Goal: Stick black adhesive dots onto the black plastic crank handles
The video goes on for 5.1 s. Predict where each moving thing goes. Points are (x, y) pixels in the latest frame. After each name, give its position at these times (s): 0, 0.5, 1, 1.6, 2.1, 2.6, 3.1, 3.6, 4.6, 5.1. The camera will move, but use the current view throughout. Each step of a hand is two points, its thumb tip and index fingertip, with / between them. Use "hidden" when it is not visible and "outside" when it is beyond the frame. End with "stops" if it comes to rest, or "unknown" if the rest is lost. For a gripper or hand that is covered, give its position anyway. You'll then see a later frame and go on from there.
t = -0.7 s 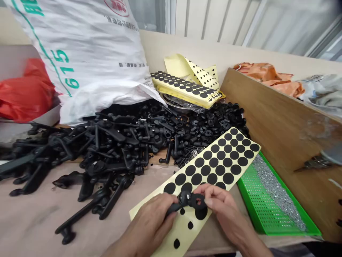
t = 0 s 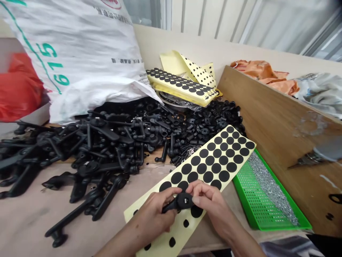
yellow sheet of black adhesive dots: (197, 180) (197, 180) (197, 180) (197, 180) (197, 180) (197, 180) (197, 180) (193, 187) (194, 188) (198, 187)
black plastic crank handle: (172, 205) (172, 207) (171, 207) (171, 208) (171, 206) (161, 209) (129, 249) hidden hidden hidden
black plastic crank handle: (71, 216) (71, 216) (71, 216) (71, 216) (71, 216) (71, 216) (71, 216) (71, 216) (71, 216) (96, 201)
black adhesive dot: (185, 201) (184, 202) (183, 202) (183, 203) (183, 204) (174, 205) (145, 242) hidden hidden hidden
black adhesive dot: (165, 186) (165, 186) (165, 186) (165, 186) (165, 186) (165, 186) (165, 186) (165, 186) (165, 206) (166, 218)
left hand: (173, 215)/(182, 192) (171, 214)/(182, 192) (171, 212)/(182, 191) (173, 212)/(181, 191) (177, 205)/(182, 194) (169, 206)/(173, 197) unknown
right hand: (193, 199)/(198, 204) (192, 201)/(195, 205) (190, 203)/(194, 206) (190, 201)/(194, 205) (189, 203)/(193, 207) (186, 204)/(181, 206) (153, 233)/(139, 225) (174, 187)/(169, 191) (171, 204)/(170, 215) (171, 212)/(175, 219)

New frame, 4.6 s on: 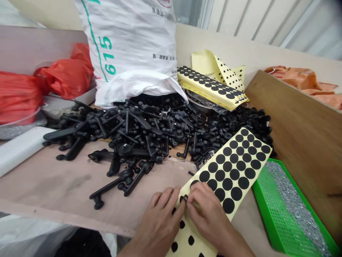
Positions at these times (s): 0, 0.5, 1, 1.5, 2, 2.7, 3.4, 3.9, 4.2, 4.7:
black plastic crank handle: (109, 186) (120, 179) (143, 190) (192, 204) (190, 203) (188, 204) (187, 204) (187, 204) (187, 203) (191, 206)
black adhesive dot: (184, 199) (186, 211) (200, 193) (206, 201) (204, 199) (202, 200) (202, 200) (202, 200) (202, 201) (202, 204)
left hand: (178, 212)/(186, 203) (120, 183)/(122, 173) (149, 176)/(146, 171) (204, 209)/(201, 195) (198, 205)/(199, 192) (195, 205)/(199, 191) (191, 206)/(199, 193) (190, 206)/(200, 192) (196, 202)/(198, 191) (201, 203)/(202, 199)
right hand: (192, 199)/(191, 209) (193, 207)/(196, 214) (207, 192)/(206, 198) (215, 197)/(216, 202) (214, 198)/(216, 204) (209, 197)/(211, 203) (208, 199)/(210, 205) (208, 198)/(211, 204) (208, 199)/(211, 205) (208, 202)/(211, 210)

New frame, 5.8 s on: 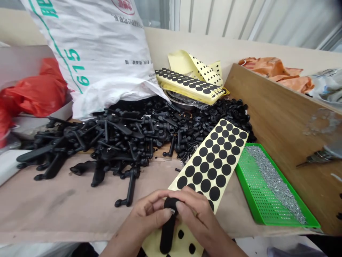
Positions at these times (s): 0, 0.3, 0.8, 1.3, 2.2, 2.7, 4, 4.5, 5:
black plastic crank handle: (168, 227) (170, 233) (165, 235) hidden hidden hidden hidden hidden hidden
black adhesive dot: (171, 206) (168, 211) (163, 215) hidden hidden hidden hidden hidden hidden
black adhesive dot: (182, 182) (182, 182) (182, 182) (182, 182) (182, 182) (182, 182) (178, 187) (179, 187) (183, 189)
left hand: (177, 208)/(178, 196) (173, 212)/(176, 205) (168, 205)/(167, 209) outside/(144, 232) (182, 212)/(183, 200) (187, 211)/(186, 195) (186, 214)/(186, 196) (183, 211)/(184, 199) (172, 209)/(179, 204)
right hand: (178, 204)/(164, 196) (175, 206)/(158, 201) (170, 219)/(157, 212) (186, 182)/(182, 181) (188, 182)/(183, 185) (188, 181)/(183, 185) (187, 184)/(185, 190) (188, 187)/(185, 191) (190, 191)/(187, 195)

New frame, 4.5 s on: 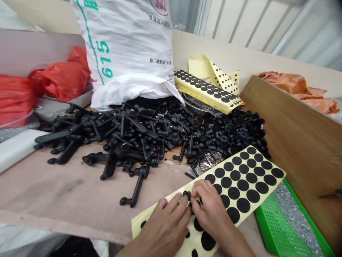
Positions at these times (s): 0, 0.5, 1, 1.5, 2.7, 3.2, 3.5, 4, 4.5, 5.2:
black plastic crank handle: (138, 187) (138, 187) (141, 185) (178, 199) (176, 213) (173, 216) (173, 218) (175, 219) stops
black adhesive dot: (187, 196) (191, 199) (198, 196) (198, 198) (192, 204) (190, 205) (189, 206) (191, 210) (193, 207) (192, 206)
left hand: (190, 223)/(191, 210) (180, 219)/(187, 215) (149, 185)/(153, 172) (189, 202)/(189, 188) (183, 193)/(193, 204) (184, 194)/(193, 199) (184, 197)/(193, 198) (184, 194)/(192, 208) (186, 193)/(192, 204) (186, 194)/(192, 203)
right hand: (197, 197)/(195, 202) (199, 203)/(197, 206) (205, 201)/(209, 203) (206, 205)/(209, 203) (202, 210)/(203, 210) (199, 208)/(202, 209) (196, 208)/(201, 210) (198, 209)/(203, 213) (199, 205)/(205, 210) (197, 202)/(202, 209)

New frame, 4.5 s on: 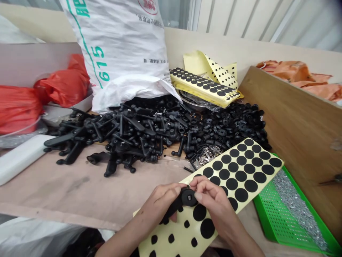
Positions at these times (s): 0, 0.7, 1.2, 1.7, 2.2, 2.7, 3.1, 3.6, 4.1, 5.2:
yellow sheet of black adhesive dots: (213, 195) (213, 195) (213, 195) (213, 195) (213, 195) (213, 195) (208, 203) (212, 198) (211, 195) (211, 193)
black plastic crank handle: (174, 207) (174, 207) (174, 206) (176, 204) (178, 200) (172, 210) hidden hidden hidden hidden
black adhesive dot: (189, 197) (189, 196) (187, 196) (187, 196) (184, 197) (179, 205) hidden hidden hidden hidden
left hand: (182, 184)/(189, 195) (183, 186)/(190, 194) (183, 189)/(190, 191) (186, 194)/(189, 190) (187, 193)/(188, 194) (182, 207)/(186, 194) outside/(97, 245) (189, 223)/(194, 208) (193, 222)/(193, 201) (190, 223)/(190, 205)
right hand: (195, 195)/(201, 199) (193, 193)/(198, 198) (193, 193)/(197, 199) (193, 194)/(196, 198) (204, 184)/(198, 177) (185, 196)/(173, 194) (201, 207)/(196, 196) (201, 201)/(195, 196) (201, 195)/(198, 200) (200, 205)/(200, 212)

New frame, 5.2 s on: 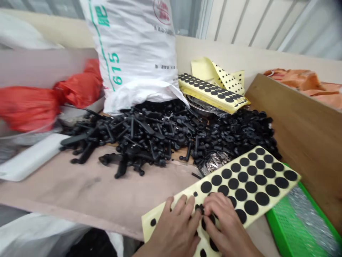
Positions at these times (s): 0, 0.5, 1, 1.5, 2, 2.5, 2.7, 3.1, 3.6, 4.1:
yellow sheet of black adhesive dots: (224, 201) (233, 194) stops
black plastic crank handle: hidden hidden (115, 160) (160, 160) (195, 192) (194, 201) (194, 203) (193, 204) (195, 204) (196, 202)
black plastic crank handle: hidden hidden hidden (165, 172) (164, 194) stops
black adhesive dot: (201, 209) (208, 204) (212, 199) (217, 194) (218, 196) (207, 198) (206, 198) (205, 198) stops
left hand: (199, 231)/(200, 213) (130, 165)/(125, 148) (122, 155)/(116, 142) (166, 163)/(166, 148) (199, 200)/(209, 187) (199, 202)/(213, 190) (199, 197)/(211, 188) (201, 196)/(209, 189) (207, 197)/(213, 194) (208, 197)/(206, 197)
right hand: (210, 213)/(210, 221) (216, 207)/(218, 212) unknown

